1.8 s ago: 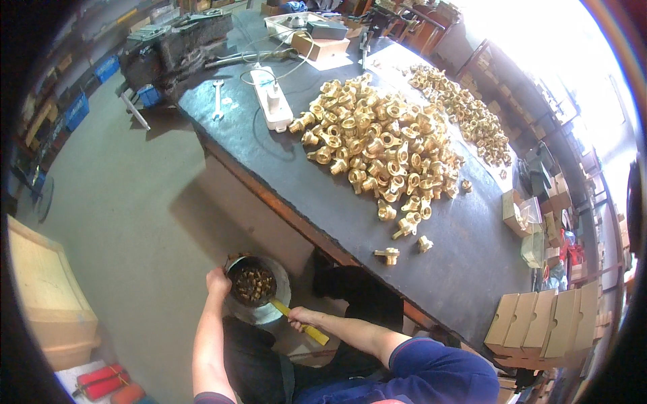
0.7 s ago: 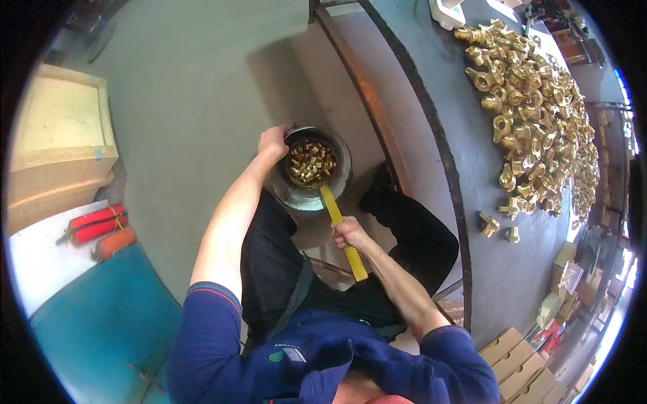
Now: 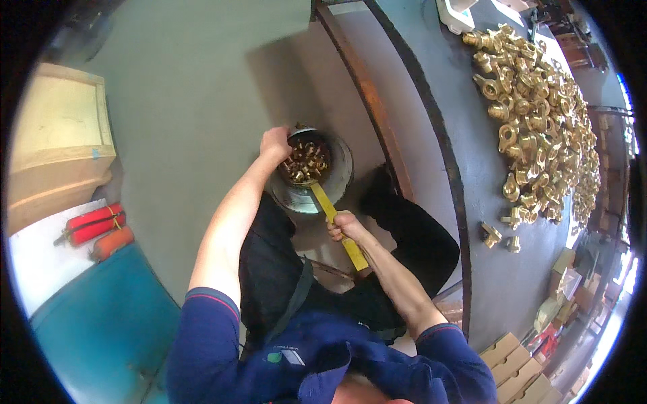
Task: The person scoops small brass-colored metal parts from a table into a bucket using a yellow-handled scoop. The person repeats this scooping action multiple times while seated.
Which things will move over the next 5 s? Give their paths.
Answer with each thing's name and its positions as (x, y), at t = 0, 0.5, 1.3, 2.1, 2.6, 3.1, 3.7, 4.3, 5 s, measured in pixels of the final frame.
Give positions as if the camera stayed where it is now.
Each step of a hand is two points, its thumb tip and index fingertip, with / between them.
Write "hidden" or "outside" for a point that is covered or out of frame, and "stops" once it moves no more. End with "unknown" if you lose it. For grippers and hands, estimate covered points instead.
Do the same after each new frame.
yellow-handled metal scoop: (314, 185) (316, 192) (314, 195) (327, 193) (315, 190) (321, 188) (319, 194) (313, 195) (325, 198)
right hand: (333, 226)/(328, 223) (336, 226)/(332, 224) (329, 227)/(327, 227) (339, 225)/(340, 225) (332, 217)/(331, 220) (334, 220)/(336, 225) (354, 223)/(355, 224) (330, 227)/(328, 227) (342, 229)/(345, 235)

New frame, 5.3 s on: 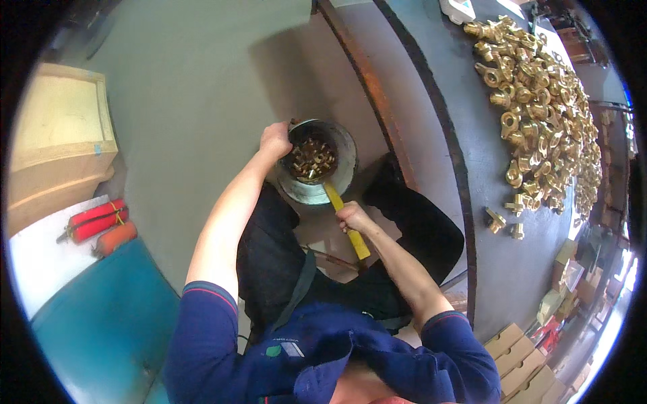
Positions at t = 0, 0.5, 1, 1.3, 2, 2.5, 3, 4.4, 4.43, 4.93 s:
yellow-handled metal scoop: (327, 184) (330, 180) (308, 179) (304, 174) (306, 183) (310, 186) (307, 189) (295, 181) (294, 177) (299, 174)
metal bucket: (315, 162) (313, 162) (309, 156) (304, 144) (291, 138) stops
bunch of small brass parts: (312, 160) (308, 160) (303, 156) (301, 153) (290, 149) (297, 151) (295, 155) (288, 145) (287, 140) (295, 139)
left hand: (284, 141)/(286, 133) (286, 141)/(288, 133) (283, 135)/(282, 126) (282, 140)/(284, 131) (318, 179)/(328, 199) (330, 187)/(331, 188) (332, 188)/(332, 187) (329, 184)/(334, 185) (329, 183)/(334, 184) (334, 185)/(333, 184)
right hand: (338, 214)/(339, 218) (353, 205)/(355, 209) (333, 203)/(329, 203) (324, 194)/(321, 195) (345, 215)/(335, 217) (313, 228)/(307, 224) (315, 234)/(305, 237) (288, 253)/(285, 242) (288, 251)/(285, 240) (294, 242)/(291, 234)

